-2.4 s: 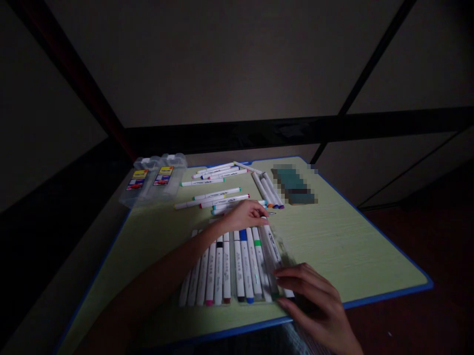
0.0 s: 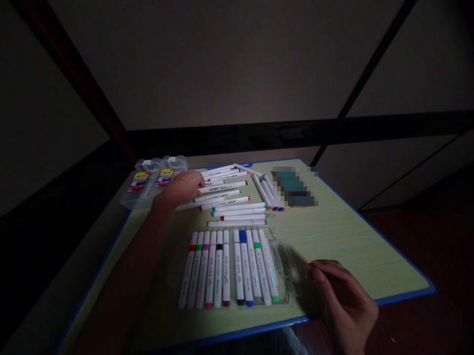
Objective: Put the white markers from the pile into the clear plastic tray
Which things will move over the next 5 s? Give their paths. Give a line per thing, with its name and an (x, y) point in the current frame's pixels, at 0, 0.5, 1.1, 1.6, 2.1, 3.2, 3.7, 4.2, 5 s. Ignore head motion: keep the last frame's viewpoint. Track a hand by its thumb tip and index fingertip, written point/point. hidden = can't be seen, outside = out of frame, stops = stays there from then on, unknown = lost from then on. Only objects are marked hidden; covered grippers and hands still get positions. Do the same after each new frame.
white marker with dark tip: (222, 186) (217, 184) (217, 191) stops
white marker with green ends: (210, 182) (210, 182) (210, 182) (210, 182) (210, 182) (210, 182) (206, 186) (209, 181) (221, 169)
right hand: (313, 276)/(313, 270) (312, 277)/(310, 270) (310, 278)/(308, 273) (310, 276)/(307, 273) (309, 277)/(307, 273) (307, 277)/(304, 273) stops

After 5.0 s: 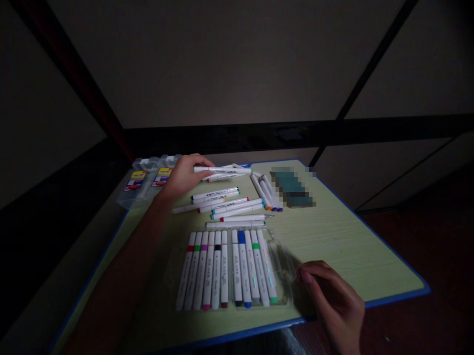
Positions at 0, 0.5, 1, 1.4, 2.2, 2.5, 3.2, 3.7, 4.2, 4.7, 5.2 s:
white marker with green ends: (221, 170) (244, 201) (258, 226) (262, 234) (269, 254) (270, 255) (271, 261) stops
left hand: (210, 171)/(213, 169) (230, 189)/(232, 185) (243, 210)/(246, 205) (249, 218)/(252, 213) (258, 228)/(266, 222) (266, 234)/(269, 220) (271, 242)/(269, 223) stops
right hand: (304, 279)/(301, 276) (303, 280)/(299, 269) (292, 298)/(287, 278) (287, 307)/(280, 281) (286, 305)/(280, 282) (284, 309)/(276, 287) (282, 323)/(274, 294) (275, 318)/(268, 297) (273, 307)/(273, 305) (271, 319)/(272, 306) (270, 319)/(269, 304)

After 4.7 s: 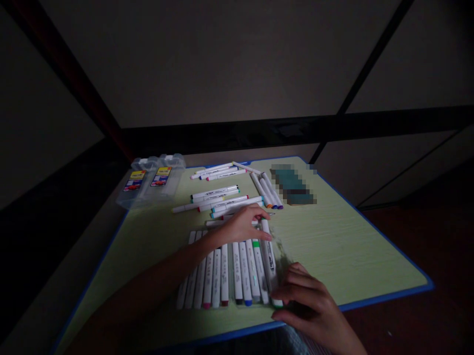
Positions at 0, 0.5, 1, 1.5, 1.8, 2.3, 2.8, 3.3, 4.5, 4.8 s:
white marker with green ends: (270, 257) (270, 259) (269, 259) (269, 259) (270, 258) (270, 257) (269, 258) (270, 259) (274, 244) (276, 244)
left hand: (271, 240)/(271, 222) (271, 241)/(269, 223) (269, 241)/(265, 224) (269, 241)/(266, 224) (270, 242)/(266, 224) (270, 242)/(266, 224) (270, 241)/(267, 223) (270, 240)/(270, 222) (249, 215)/(247, 211) (245, 225)/(249, 223)
right hand: (272, 317)/(273, 304) (271, 317)/(270, 302) (271, 317)/(270, 302) (269, 315)/(269, 301) (270, 313)/(271, 304) (268, 310)/(269, 301) (268, 313)/(268, 301) (268, 309)/(266, 298) (300, 282)/(298, 270) (305, 275)/(305, 264)

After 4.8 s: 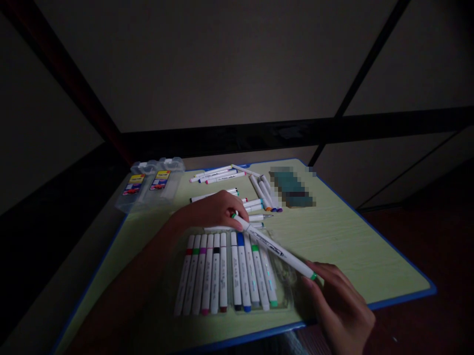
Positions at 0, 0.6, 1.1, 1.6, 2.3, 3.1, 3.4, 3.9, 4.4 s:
white marker with green ends: (276, 248) (271, 243) (231, 179) (219, 183) (214, 188) stops
left hand: (243, 229)/(248, 227) (246, 221)/(244, 229) (210, 184)/(210, 185) (202, 188)/(203, 189) (200, 192)/(200, 195) (197, 195)/(200, 195) (193, 196)/(199, 196) stops
right hand: (305, 280)/(304, 269) (305, 279)/(301, 267) (303, 279)/(298, 270) (303, 280)/(297, 272) (302, 279)/(295, 275) (300, 279)/(294, 274) (300, 280)/(294, 276) (299, 281)/(291, 275) (298, 281)/(289, 271)

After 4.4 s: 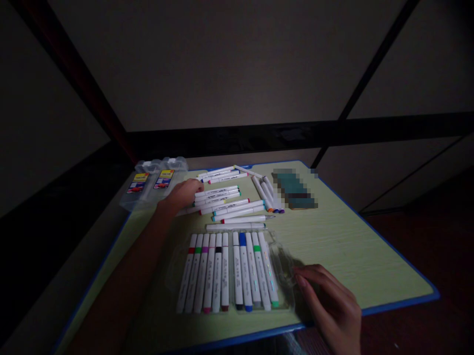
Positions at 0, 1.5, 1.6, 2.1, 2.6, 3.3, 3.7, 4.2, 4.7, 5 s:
white marker with pink ends: (228, 178) (228, 178) (228, 178) (228, 178) (228, 178) (227, 180) (223, 181) (223, 178) (241, 189) (248, 203)
left hand: (193, 195)/(199, 196) (193, 195)/(202, 195) (193, 195)/(202, 195) (200, 188)/(204, 188) (215, 181)/(215, 178) (211, 187)/(212, 186) (206, 182)/(208, 180) (206, 175)/(206, 172) (218, 182)/(219, 177) (223, 189)/(227, 184)

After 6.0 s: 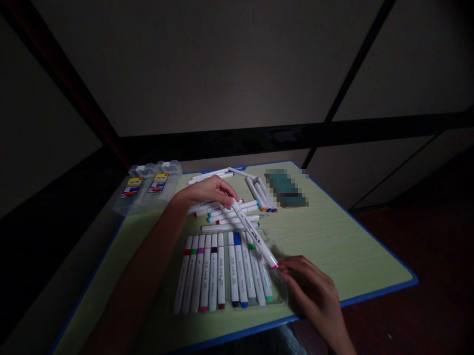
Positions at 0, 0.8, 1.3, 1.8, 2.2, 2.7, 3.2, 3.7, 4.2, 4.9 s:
white marker with pink ends: (254, 235) (261, 255) (263, 255) (263, 257) (264, 255) (264, 256) (265, 256) (267, 256) (268, 256) (271, 257)
left hand: (234, 205)/(238, 204) (250, 214)/(252, 209) (258, 222)/(255, 215) (257, 228)/(256, 222) (255, 230)/(256, 223) (260, 225)/(255, 224) (262, 224)/(257, 225) (260, 224)/(257, 225) (261, 224)/(258, 224) (264, 225)/(261, 225)
right hand: (285, 277)/(278, 270) (272, 296)/(274, 282) (270, 301)/(262, 280) (269, 300)/(263, 280) (272, 301)/(264, 292) (271, 306)/(266, 302) (272, 306)/(269, 304) (274, 295)/(273, 302) (276, 291)/(276, 300) (278, 287)/(278, 299)

